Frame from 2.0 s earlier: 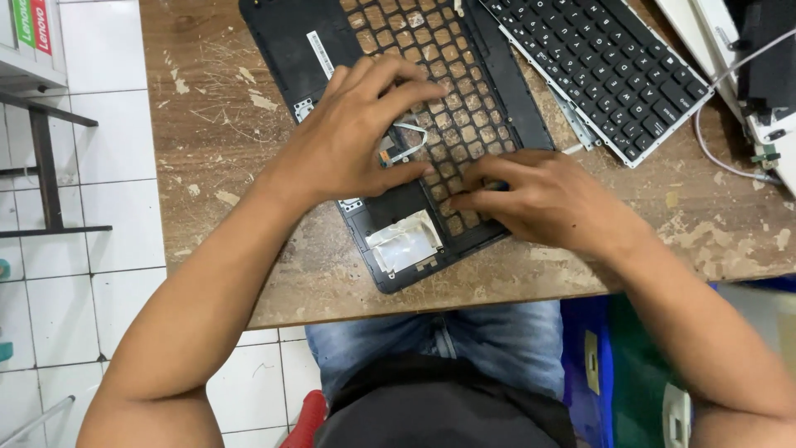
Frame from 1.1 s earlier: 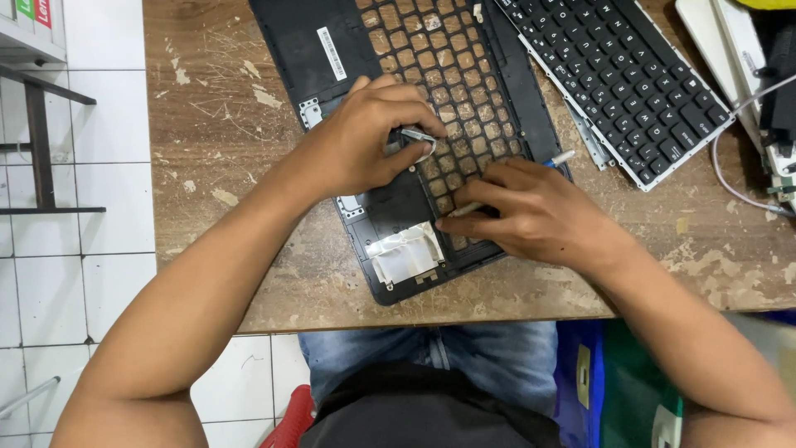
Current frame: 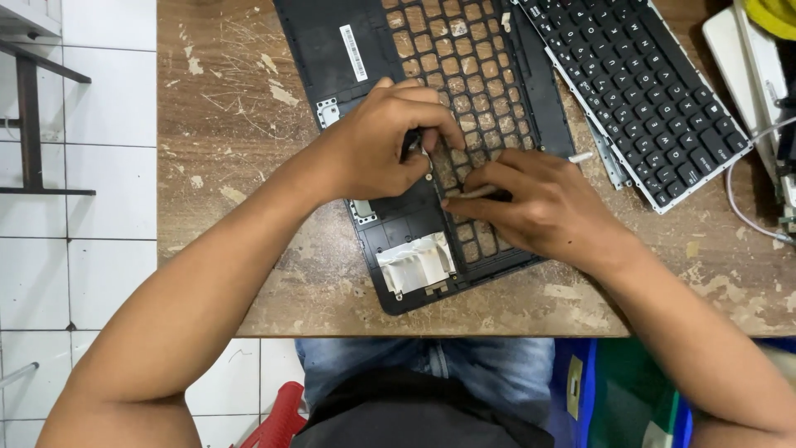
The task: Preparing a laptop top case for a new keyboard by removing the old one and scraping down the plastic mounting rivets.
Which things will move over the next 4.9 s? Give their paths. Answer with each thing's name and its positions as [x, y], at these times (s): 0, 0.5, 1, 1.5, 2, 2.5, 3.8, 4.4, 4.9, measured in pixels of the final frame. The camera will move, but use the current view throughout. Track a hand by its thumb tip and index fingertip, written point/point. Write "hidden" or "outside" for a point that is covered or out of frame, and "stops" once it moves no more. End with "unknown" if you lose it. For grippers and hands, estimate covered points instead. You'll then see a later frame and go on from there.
craft knife with blue grip: [514, 180] [519, 172] [526, 148] [520, 154] [504, 164] [504, 165] [505, 171] [525, 138] [527, 121]
left hand: [425, 153]/[455, 158] [419, 153]/[449, 154] [410, 153]/[401, 168] [432, 146]/[423, 141] [432, 162]/[435, 149] [417, 126]/[406, 155] [382, 172]/[362, 162] [383, 178]/[349, 163] [438, 171]/[459, 113]
right hand: [469, 201]/[452, 205] [482, 181]/[463, 175] [457, 169]/[463, 162] [463, 177]/[460, 173] [470, 173]/[444, 178] [484, 171]/[445, 167] [471, 171]/[443, 177] [489, 142]/[469, 132] [462, 136]/[460, 130]

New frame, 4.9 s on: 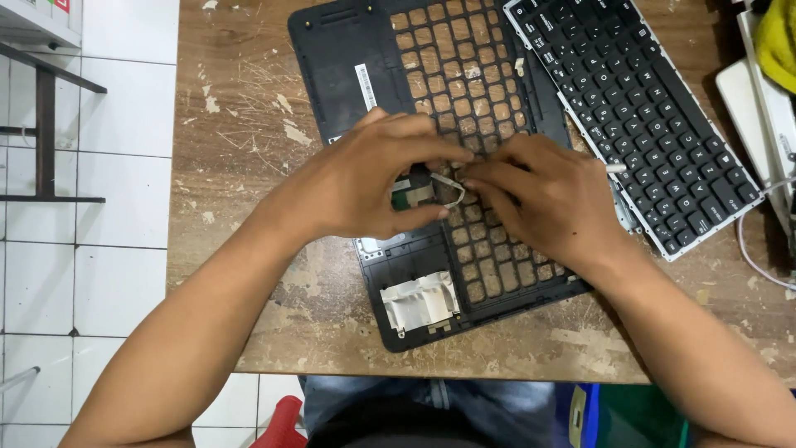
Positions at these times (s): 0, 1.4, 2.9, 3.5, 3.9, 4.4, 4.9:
black laptop top case: [435, 164] [438, 161] [433, 188] [432, 186] [434, 188] [438, 193] [455, 233]
craft knife with blue grip: [537, 171] [504, 181] [491, 177] [491, 180] [500, 156] [500, 143] [462, 155]
left hand: [448, 217]/[470, 160] [397, 207]/[370, 203] [388, 228]/[356, 229] [391, 234]/[356, 233] [386, 230]/[358, 232] [392, 98]/[371, 67] [362, 90]/[339, 66]
right hand: [472, 180]/[470, 176] [478, 190]/[440, 186] [449, 189]/[434, 183] [465, 188]/[429, 183] [462, 165]/[448, 158] [450, 153]/[468, 149] [426, 165]/[418, 144]

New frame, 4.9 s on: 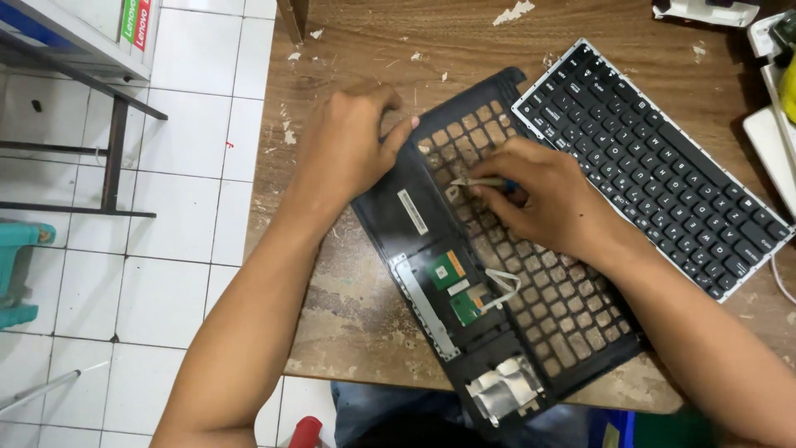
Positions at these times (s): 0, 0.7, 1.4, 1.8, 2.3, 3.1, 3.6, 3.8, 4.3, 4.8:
black laptop top case: [495, 255] [488, 245] [484, 236] [485, 239] [485, 239] [499, 239] [468, 213] [466, 213] stops
craft knife with blue grip: [507, 185] [504, 190] [499, 176] [494, 163] [535, 142] [548, 171] [574, 174] [575, 177] [576, 172] [573, 166]
left hand: [417, 126]/[397, 107] [424, 143]/[424, 123] [411, 129]/[418, 119] [398, 149]/[408, 133] [412, 157]/[409, 150] [456, 188]/[457, 175] [435, 132]/[430, 115] [426, 118]/[428, 110] [432, 138]/[433, 109] [422, 143]/[433, 116]
right hand: [474, 193]/[468, 175] [452, 189]/[454, 193] [457, 183]/[459, 193] [462, 169]/[461, 174] [508, 145]/[503, 126] [526, 202]/[534, 186] [573, 214]/[590, 196] [580, 218]/[589, 201] [564, 212]/[595, 195] [566, 192]/[584, 182]

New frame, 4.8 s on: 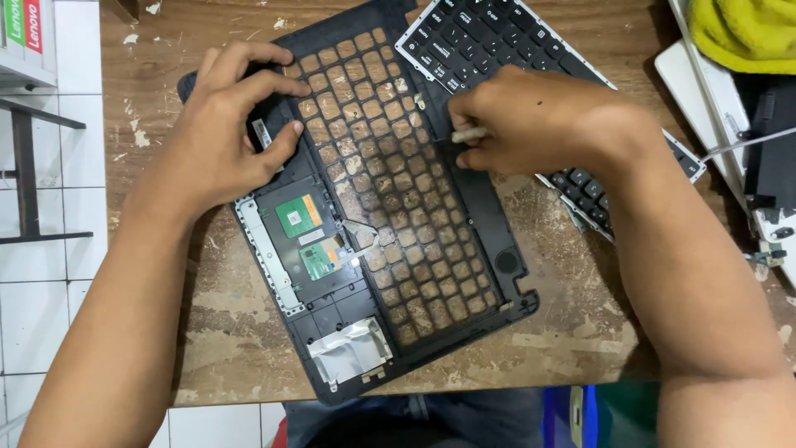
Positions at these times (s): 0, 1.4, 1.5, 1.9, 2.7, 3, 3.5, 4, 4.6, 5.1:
black laptop top case: [358, 199] [349, 220] stops
craft knife with blue grip: [475, 133] [472, 116] [482, 116] [500, 160] [490, 169] [507, 141] [490, 180] [498, 170] [510, 187] [516, 185]
left hand: [299, 127]/[305, 93] [299, 144]/[312, 111] [296, 144]/[312, 110] [297, 145]/[312, 110] [297, 150]/[310, 123] [301, 149]/[311, 124] [298, 147]/[312, 118] stops
right hand: [471, 164]/[489, 150] [452, 135]/[426, 115] [470, 129]/[438, 119] [469, 164]/[444, 156] [470, 175]/[433, 158] [479, 149]/[446, 126] [450, 185]/[441, 174] [459, 180]/[455, 163] [467, 200]/[456, 194] [491, 188]/[447, 187]

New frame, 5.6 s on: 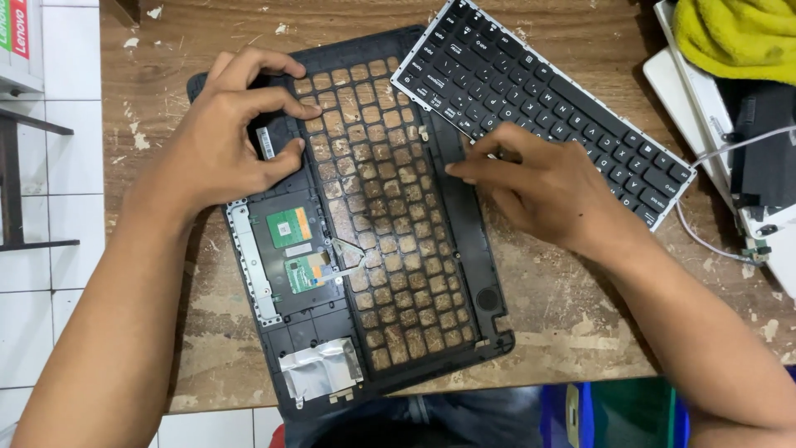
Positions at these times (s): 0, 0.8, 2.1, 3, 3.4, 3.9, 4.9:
craft knife with blue grip: [517, 164] [512, 186] [505, 191] [527, 201] [526, 203] [521, 194] [496, 255]
left hand: [299, 150]/[311, 122] [299, 149]/[311, 122] [296, 133]/[308, 110] [413, 242]/[427, 202] [415, 237]/[441, 204] [418, 238]/[437, 193] [405, 225]/[442, 218]
right hand: [482, 173]/[457, 169] [468, 190]/[439, 188] [459, 199]/[457, 190] [479, 215]/[466, 204] [470, 218]/[452, 209] [480, 204]/[452, 200] [456, 273]/[448, 270]

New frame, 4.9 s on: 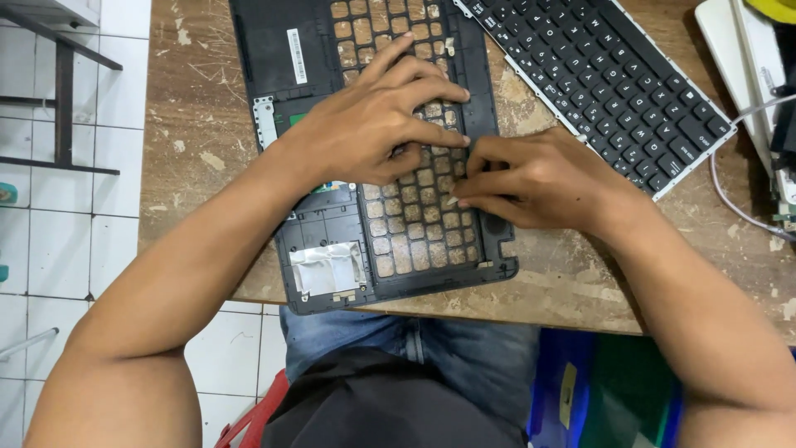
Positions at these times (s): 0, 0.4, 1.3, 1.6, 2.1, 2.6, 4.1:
black laptop top case: [367, 127] [373, 129] [365, 171] [366, 171] [365, 172] [365, 173] [367, 181]
craft knife with blue grip: [507, 180] [519, 148] [551, 85] [540, 94] [537, 100] [535, 107] [543, 98]
left hand: [421, 147]/[458, 143] [420, 148]/[460, 124] [439, 178]/[460, 149] [442, 168]/[459, 112] [437, 168]/[458, 118] [437, 168]/[457, 119] [442, 177]/[459, 109]
right hand: [464, 196]/[457, 192] [480, 163]/[488, 156] [514, 98]/[515, 84] [504, 103]/[495, 89] [505, 107]/[479, 92] [504, 113]/[479, 94] [502, 103]/[486, 92]

